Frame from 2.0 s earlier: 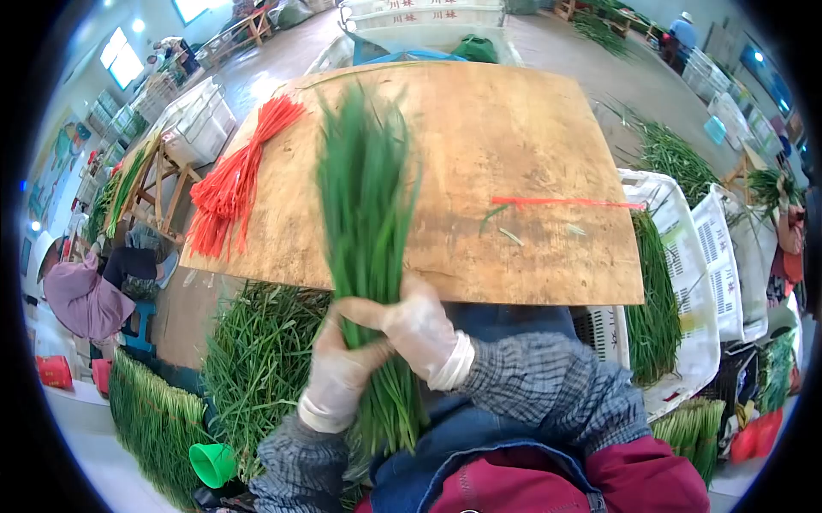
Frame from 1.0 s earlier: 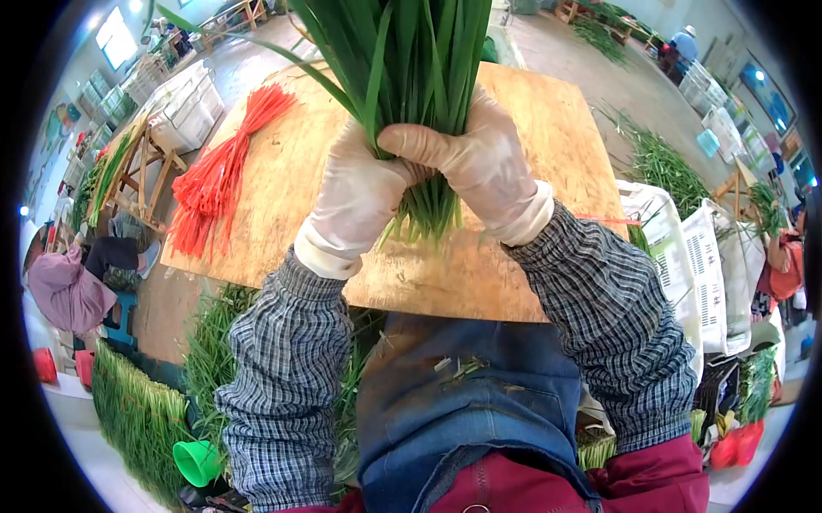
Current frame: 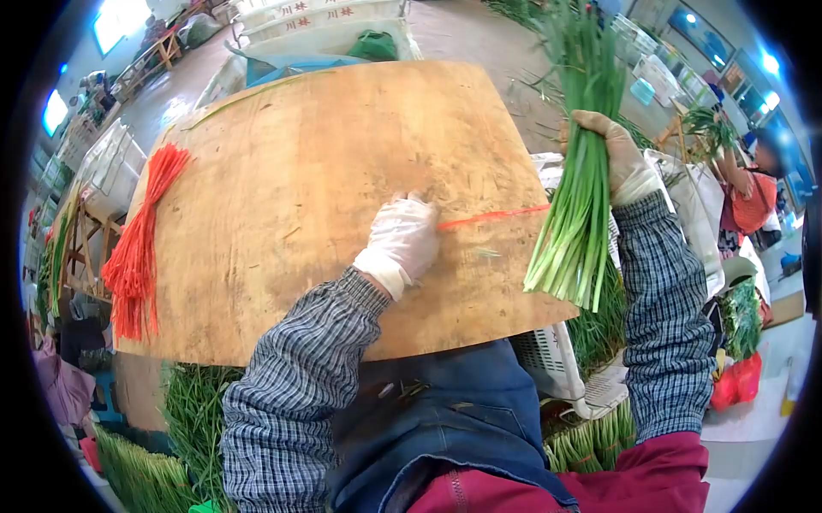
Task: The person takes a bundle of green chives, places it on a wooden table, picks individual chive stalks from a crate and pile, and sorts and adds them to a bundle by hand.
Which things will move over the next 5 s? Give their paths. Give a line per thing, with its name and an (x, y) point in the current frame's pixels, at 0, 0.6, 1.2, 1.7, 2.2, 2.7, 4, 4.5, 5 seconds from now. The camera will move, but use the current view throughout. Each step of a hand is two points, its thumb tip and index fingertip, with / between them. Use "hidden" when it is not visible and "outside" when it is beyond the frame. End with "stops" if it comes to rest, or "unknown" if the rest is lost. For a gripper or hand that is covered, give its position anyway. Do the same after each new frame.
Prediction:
trimmed green chive bundle: (584, 160) (476, 171) (466, 177) (458, 180) stops
untrimmed green chive bunch: hidden hidden hidden hidden hidden hidden hidden (548, 244) (613, 245)
left hand: (431, 230)/(424, 215) (393, 212)/(400, 203) (396, 203)/(403, 196) (390, 214)/(389, 202) (454, 231)/(452, 226) (563, 377)/(573, 364) unknown
right hand: (578, 112)/(572, 123) (453, 137)/(457, 143) (443, 147)/(446, 146) (471, 130)/(491, 136) (492, 165)/(491, 160) (668, 307)/(662, 306) (515, 218)/(536, 205) (539, 209)/(543, 209) (620, 209)/(624, 201)

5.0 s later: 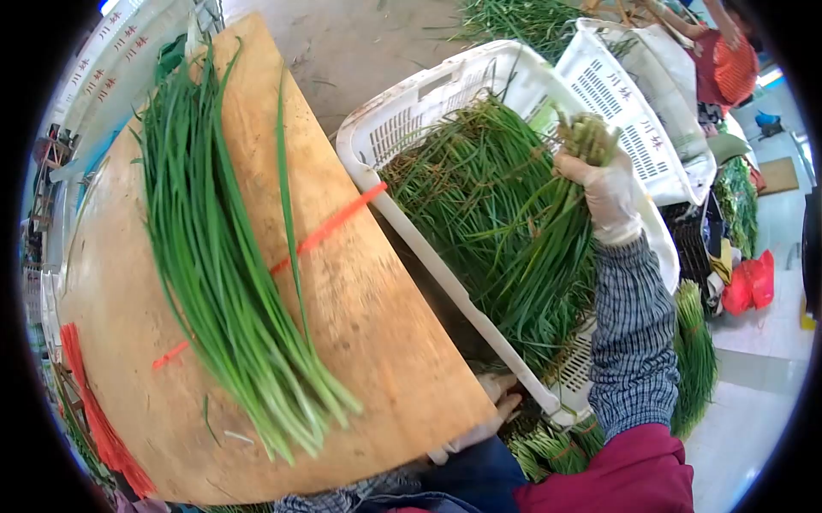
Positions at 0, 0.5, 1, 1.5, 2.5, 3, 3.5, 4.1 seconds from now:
untrimmed green chive bunch: (559, 231) hidden outside outside hidden hidden hidden hidden
left hand: (518, 399)/(512, 377) outside unknown

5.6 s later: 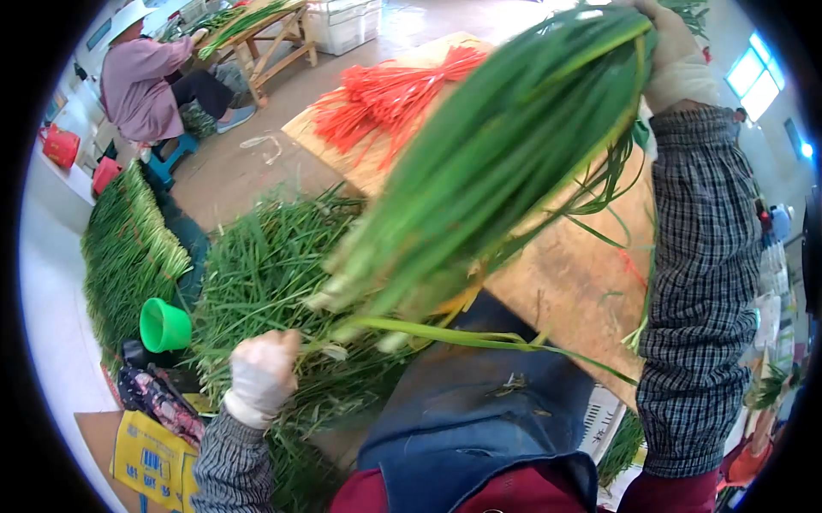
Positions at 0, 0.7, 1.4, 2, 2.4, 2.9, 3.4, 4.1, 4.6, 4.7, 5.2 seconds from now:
untrimmed green chive bunch: (495, 160) (508, 177) (502, 182) (404, 209) (491, 212) (485, 222) (489, 224) (495, 223) stops
left hand: (282, 352)/(288, 344) (416, 287)/(431, 263) (552, 300)/(531, 233) (398, 324)/(407, 281) (417, 330)/(422, 307) (387, 377)/(397, 370) (453, 296)/(443, 284) (422, 281)/(393, 278) (410, 253)/(411, 231) (415, 251)/(416, 231) (395, 252)/(398, 279)
right hand: (611, 4)/(600, 10) (585, 115)/(588, 105) (590, 83)/(587, 83) (577, 101)/(578, 73) (576, 161)/(574, 156) (577, 175)/(575, 164) (590, 165)/(581, 163) (597, 162)/(588, 161) (607, 159)/(597, 158) stops

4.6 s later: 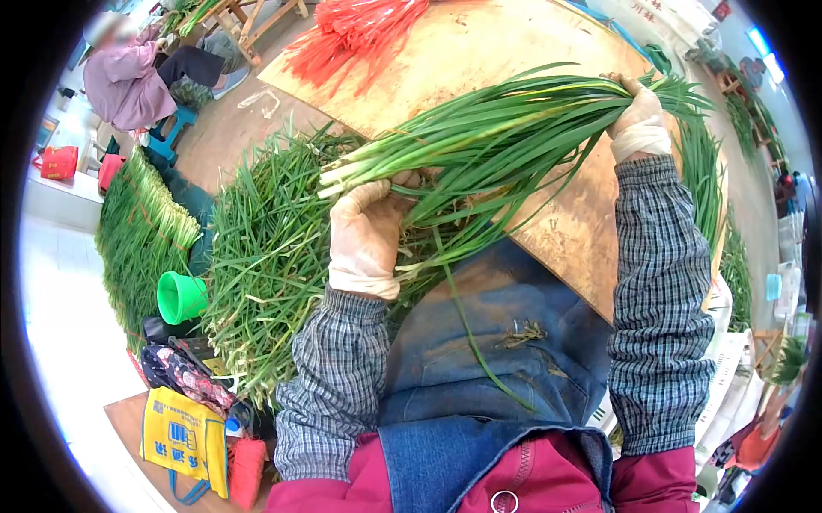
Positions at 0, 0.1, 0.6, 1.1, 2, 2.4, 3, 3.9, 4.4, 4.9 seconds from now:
untrimmed green chive bunch: (495, 144) (494, 144) (502, 146) (507, 153) (500, 155) (501, 150) (500, 151) (501, 154) (501, 153) (512, 154)
left hand: (381, 178)/(384, 155) (383, 174)/(387, 153) (355, 177)/(362, 209) (253, 308)/(234, 293) (237, 303)/(230, 298) (463, 244)/(433, 232) (427, 242)/(430, 234) (408, 212)/(409, 186) (382, 210)/(384, 205) (388, 290)/(381, 263)
right hand: (622, 73)/(611, 71) (622, 75)/(610, 72) (621, 77)/(610, 77) (620, 90)/(607, 86) (615, 93)/(606, 92) (617, 89)/(604, 88) (623, 97)/(608, 92) (623, 91)/(611, 90) (617, 91)/(615, 97) (623, 86)/(614, 91)

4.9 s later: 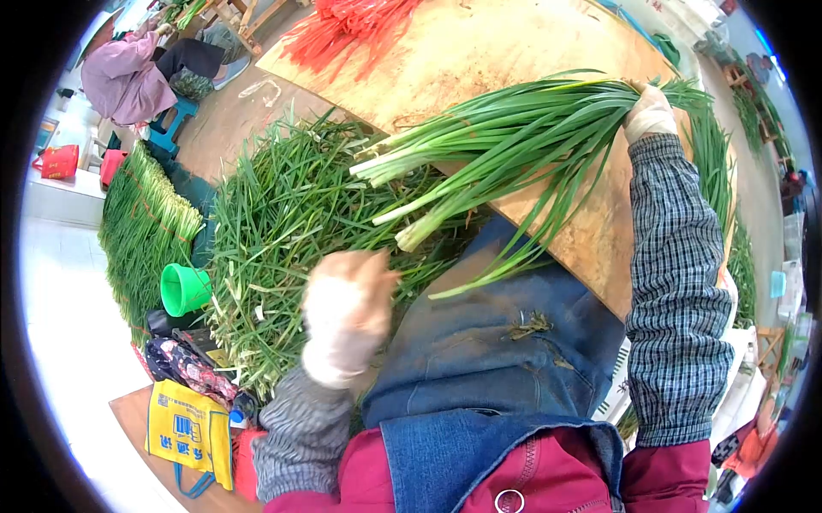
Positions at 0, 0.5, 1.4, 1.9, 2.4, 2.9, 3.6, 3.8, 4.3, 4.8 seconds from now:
untrimmed green chive bunch: (520, 139) (513, 114) stops
small handful of chive stalks: hidden hidden (565, 246) (555, 236) (541, 212) (558, 202) (581, 210) (590, 208) (609, 222) (576, 204)
left hand: (392, 278)/(384, 250) (444, 211)/(438, 206) (541, 292)/(533, 292) (481, 324)/(473, 323) (403, 287)/(400, 267) (486, 227)/(481, 235) (520, 213)/(524, 215) (518, 215)/(522, 213) (507, 218)/(506, 221) (513, 233)/(511, 236)
right hand: (633, 72)/(623, 77) (670, 140)/(641, 141) (550, 274)/(540, 278) (516, 285)/(508, 284) (485, 220)/(477, 228) (503, 231)/(490, 236) (531, 234)/(522, 237) (538, 228)/(532, 230) (564, 248)/(568, 253) (525, 230)/(524, 236)

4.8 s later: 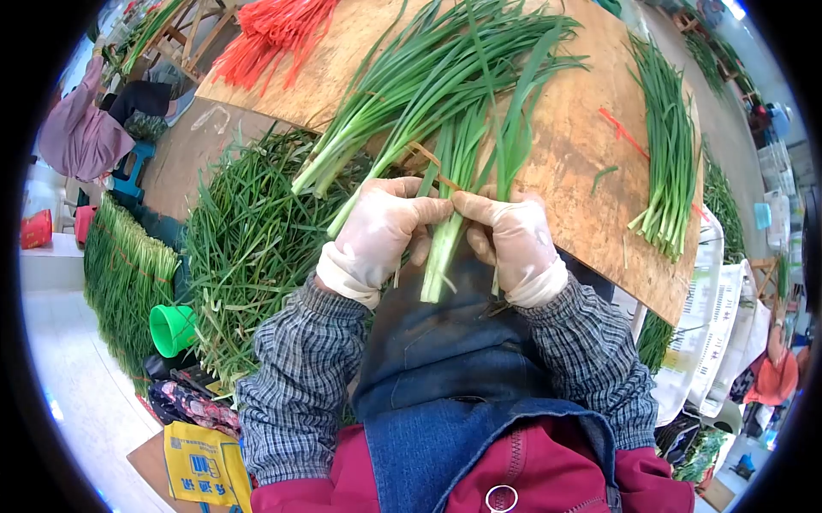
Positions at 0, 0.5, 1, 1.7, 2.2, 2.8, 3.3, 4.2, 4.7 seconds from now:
small handful of chive stalks: (511, 160) (527, 181) (508, 176) (506, 181) (529, 181) (520, 160) (505, 156) (510, 168) (488, 151)
left hand: (448, 203)/(449, 207) (440, 200)/(440, 194) (450, 205)/(470, 194) (492, 252)/(488, 249) (472, 226)/(471, 234) (266, 332)/(257, 325) (429, 198)/(427, 194) (322, 171)/(296, 159) (396, 266)/(408, 233)
right hand: (462, 198)/(462, 205) (483, 203)/(476, 209) (466, 208)/(452, 215) (470, 211)/(465, 219) (507, 198)/(485, 205) (502, 174)/(473, 180) (459, 185)/(452, 194) (508, 179)/(477, 185) (446, 187)/(447, 193)

